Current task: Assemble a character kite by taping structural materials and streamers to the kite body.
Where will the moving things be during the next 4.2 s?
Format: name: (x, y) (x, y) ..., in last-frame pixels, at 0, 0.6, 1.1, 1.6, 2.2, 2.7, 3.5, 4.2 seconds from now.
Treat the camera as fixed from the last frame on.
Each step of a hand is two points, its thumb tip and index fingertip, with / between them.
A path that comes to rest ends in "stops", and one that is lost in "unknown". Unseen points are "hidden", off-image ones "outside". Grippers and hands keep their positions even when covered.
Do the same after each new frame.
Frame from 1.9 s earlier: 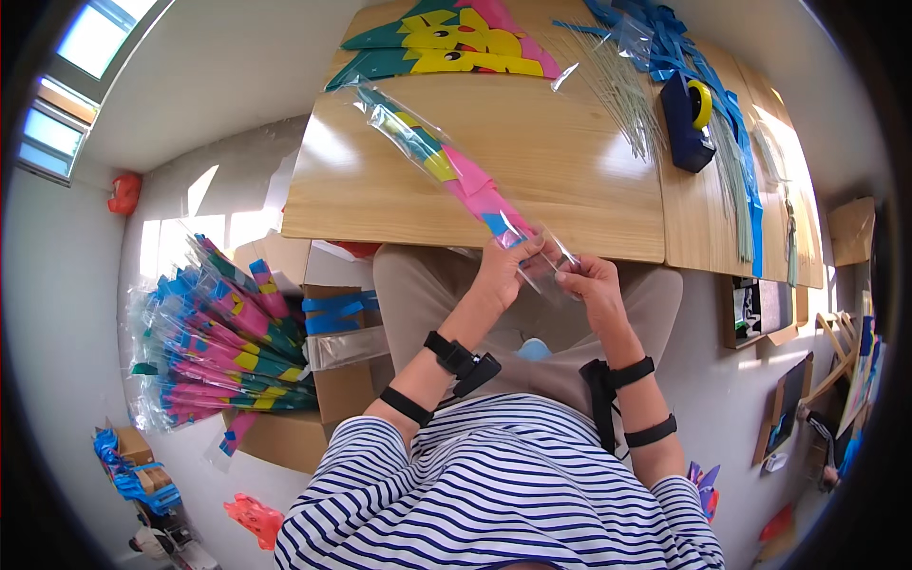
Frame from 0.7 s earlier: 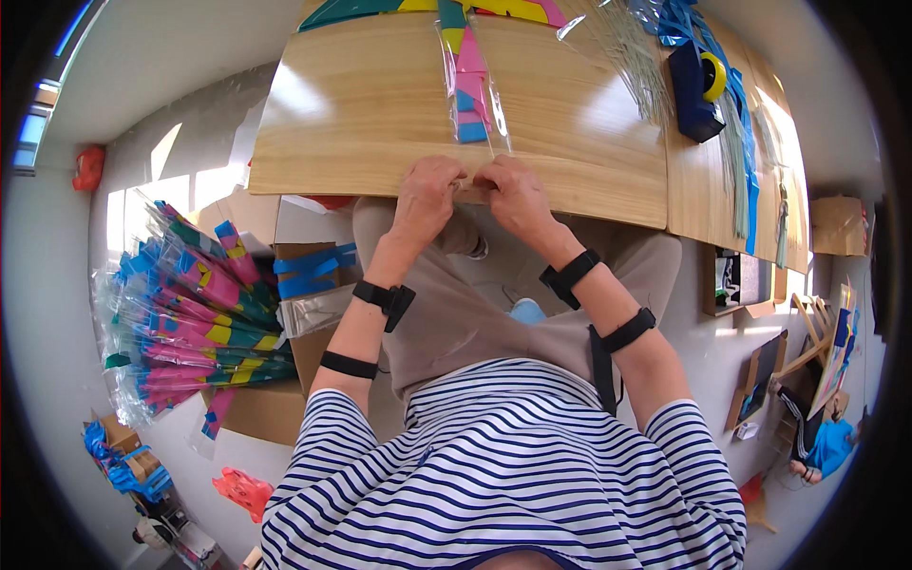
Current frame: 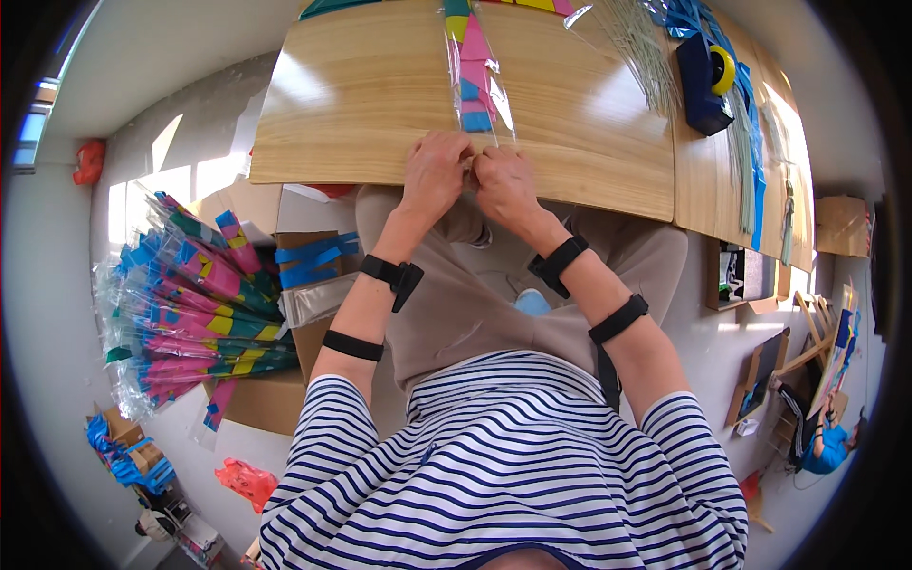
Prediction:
folded kite in clear plastic sleeve: (467, 43) (469, 41) (468, 43) (467, 43) (469, 46) (490, 48) stops
thin clear adhesive backing strip: hidden hidden hidden hidden (495, 191) (574, 228) (548, 233) (549, 245)
left hand: (461, 159)/(466, 154) (461, 157)/(465, 144) (467, 160)/(468, 149) (462, 158)/(467, 146) (463, 162)/(466, 145) (477, 169)/(479, 157) (529, 233)/(532, 221) (535, 235)/(535, 221)
right hand: (477, 180)/(479, 179) (480, 180)/(474, 171) (501, 208)/(498, 208) (476, 183)/(471, 175) (503, 213)/(501, 210) (576, 251)/(570, 246) (560, 229)/(558, 227) (572, 230)/(568, 223)

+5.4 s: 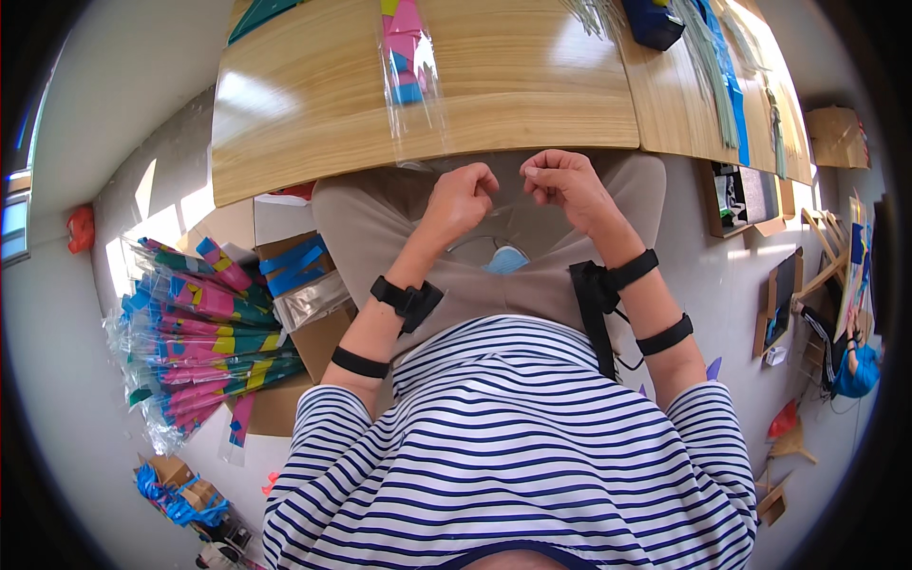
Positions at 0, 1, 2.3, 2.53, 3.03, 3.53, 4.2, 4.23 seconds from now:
left hand: (482, 204)/(488, 192) (490, 187)/(490, 175) (407, 174)/(398, 130) (417, 167)/(411, 112) (410, 173)/(404, 133) (398, 145)/(393, 139) (421, 188)/(418, 153) (421, 188)/(417, 153)
right hand: (528, 170)/(526, 172) (518, 207)/(518, 201) (486, 174)/(495, 165) (452, 165)/(436, 120) (457, 164)/(441, 123) (447, 132)/(450, 126) (444, 124)/(446, 123) (444, 124)/(446, 123)

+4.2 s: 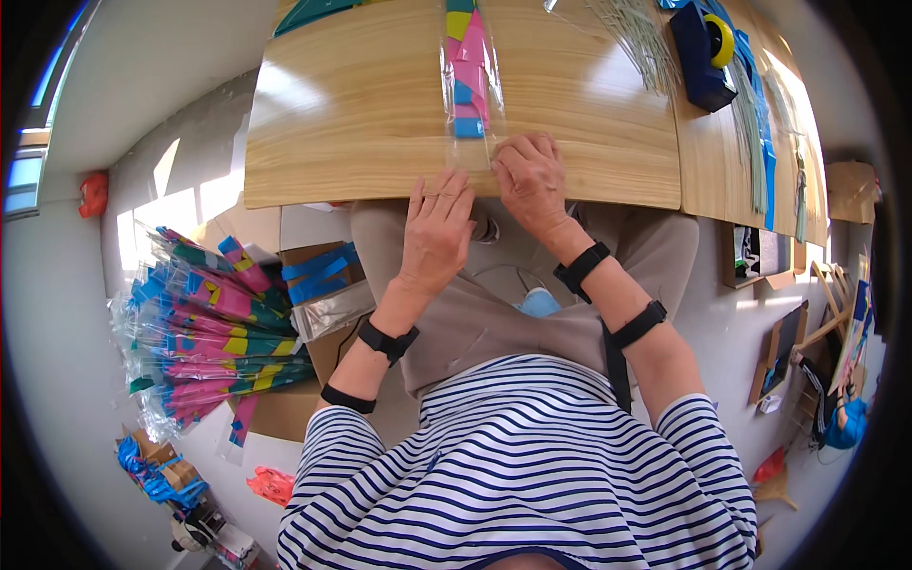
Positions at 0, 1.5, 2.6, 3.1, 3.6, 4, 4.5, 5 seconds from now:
folded kite in clear plastic sleeve: (466, 43) (467, 43) (468, 44) (461, 39) (460, 42) (441, 60) (449, 79) (352, 134)
left hand: (469, 224)/(472, 189) (471, 212)/(468, 167) (478, 209)/(485, 163) (461, 198)/(453, 149) (473, 216)/(475, 165) (466, 217)/(476, 186) (474, 239)/(482, 180) (307, 143)/(305, 108)
right hand: (501, 162)/(503, 162) (499, 160)/(503, 156) (499, 208)/(503, 155) (496, 207)/(504, 147) (497, 212)/(501, 149) (513, 210)/(509, 162) (537, 229)/(524, 204) (587, 342)/(615, 305)

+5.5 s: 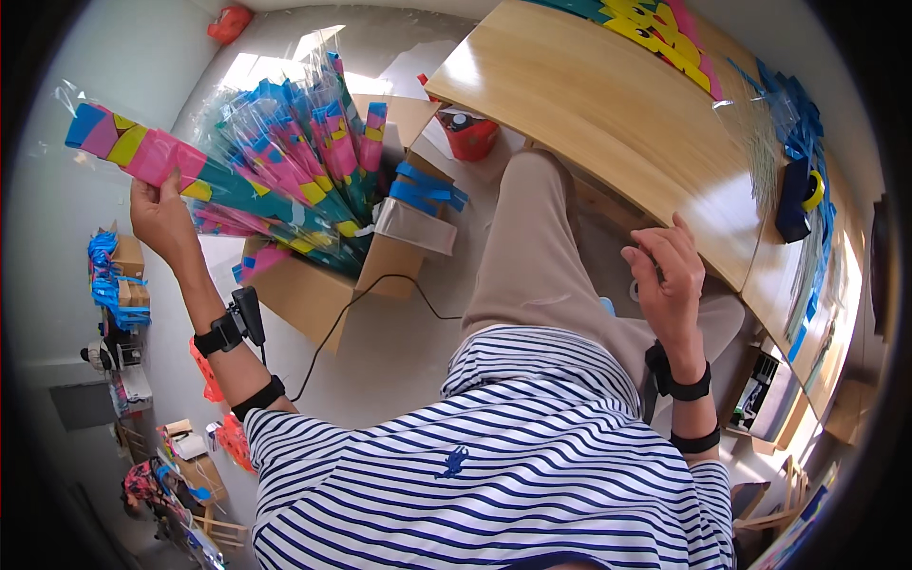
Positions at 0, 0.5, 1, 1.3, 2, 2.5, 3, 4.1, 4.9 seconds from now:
folded kite in clear plastic sleeve: (192, 178) (282, 222) (276, 201) (303, 221) (318, 188) (311, 196) hidden hidden hidden
bunch of packaged kites: (292, 160) (292, 160) (292, 160) (292, 160) (292, 160) (281, 172) (267, 190) (262, 191) (260, 193)
left hand: (175, 165)/(165, 159) (280, 220)/(274, 223) (266, 199)/(264, 195) (295, 221)/(294, 221) (351, 192)/(346, 190) (387, 114)/(382, 102) (312, 154)/(306, 157) (327, 133)/(318, 125) (323, 145)/(310, 133)
right hand: (634, 252)/(640, 240) (624, 265)/(626, 259) (603, 250)/(603, 246) (600, 247)/(600, 242) (584, 236)/(584, 233) (586, 231)/(586, 227) (582, 232)/(583, 226) (583, 237)/(584, 233) (578, 236)/(578, 233)

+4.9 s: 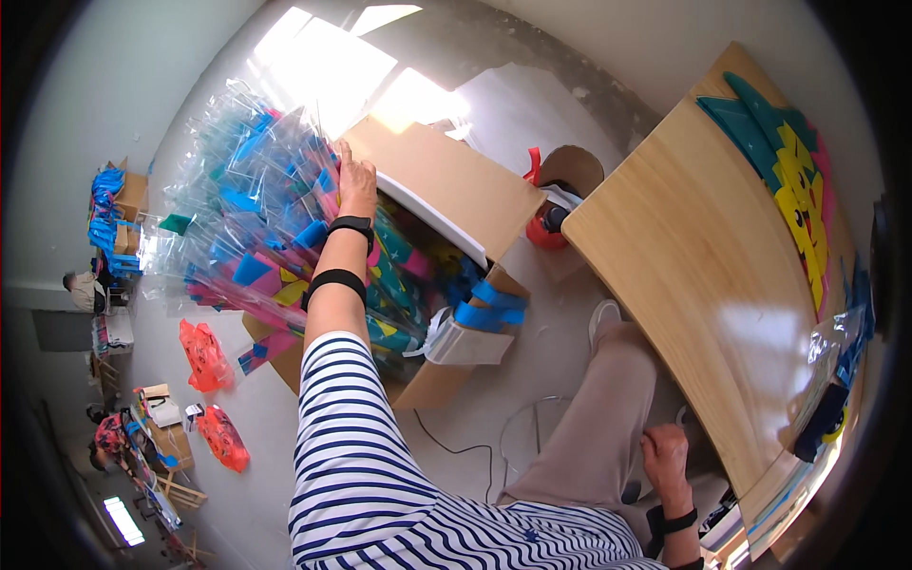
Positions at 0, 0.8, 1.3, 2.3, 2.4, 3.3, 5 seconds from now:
bunch of packaged kites: (278, 228) (290, 299) (299, 308) (298, 302) (299, 299) (292, 322) (300, 294)
left hand: (370, 194)/(356, 171) (303, 294)/(276, 299) (300, 301)/(275, 311) (300, 298)/(272, 296) (304, 286)/(279, 276) (310, 379)/(287, 339) (348, 426)/(342, 405)
right hand: (645, 441)/(647, 437) (648, 439)/(649, 433) (664, 447)/(666, 441) (652, 443)/(653, 435) (651, 444)/(653, 437) (654, 443)/(656, 436) (658, 461)/(662, 458)

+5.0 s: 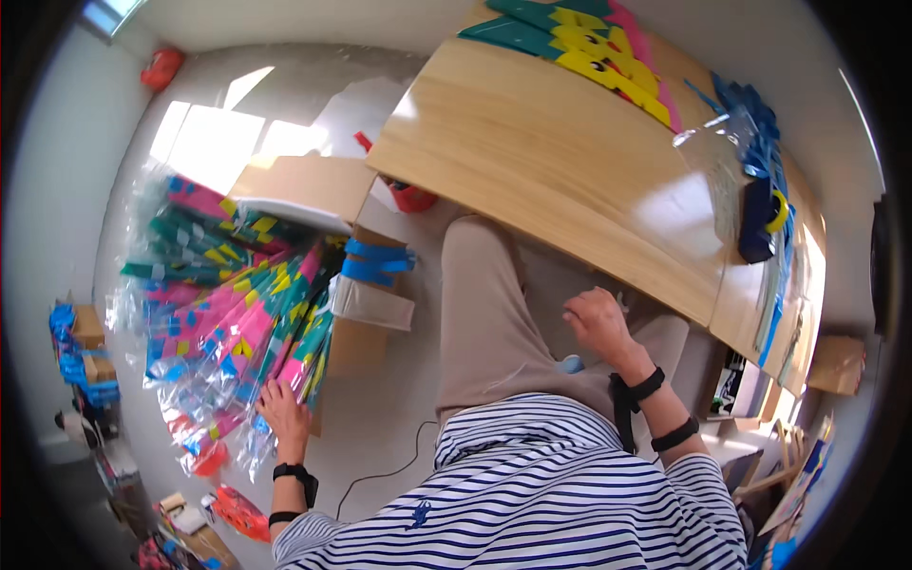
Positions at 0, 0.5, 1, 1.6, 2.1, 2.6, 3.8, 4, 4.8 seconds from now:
Pikachu kite body: (587, 66) (587, 66) (589, 69) (580, 62) (564, 161) (552, 191) (512, 204) (510, 202) (506, 197)
left hand: (300, 404)/(286, 384) (278, 421)/(270, 402) (387, 356)/(371, 335) (443, 277)/(437, 258) (629, 226)/(615, 172) (600, 190)/(605, 167) (400, 278)/(381, 256) (392, 277)/(377, 257) (384, 280)/(370, 262)
right hand: (569, 318)/(572, 314) (629, 254)/(630, 253) (658, 107)/(670, 105) (646, 104)/(647, 104) (605, 291)/(606, 261) (592, 315)/(597, 295) (601, 250)/(611, 217) stops

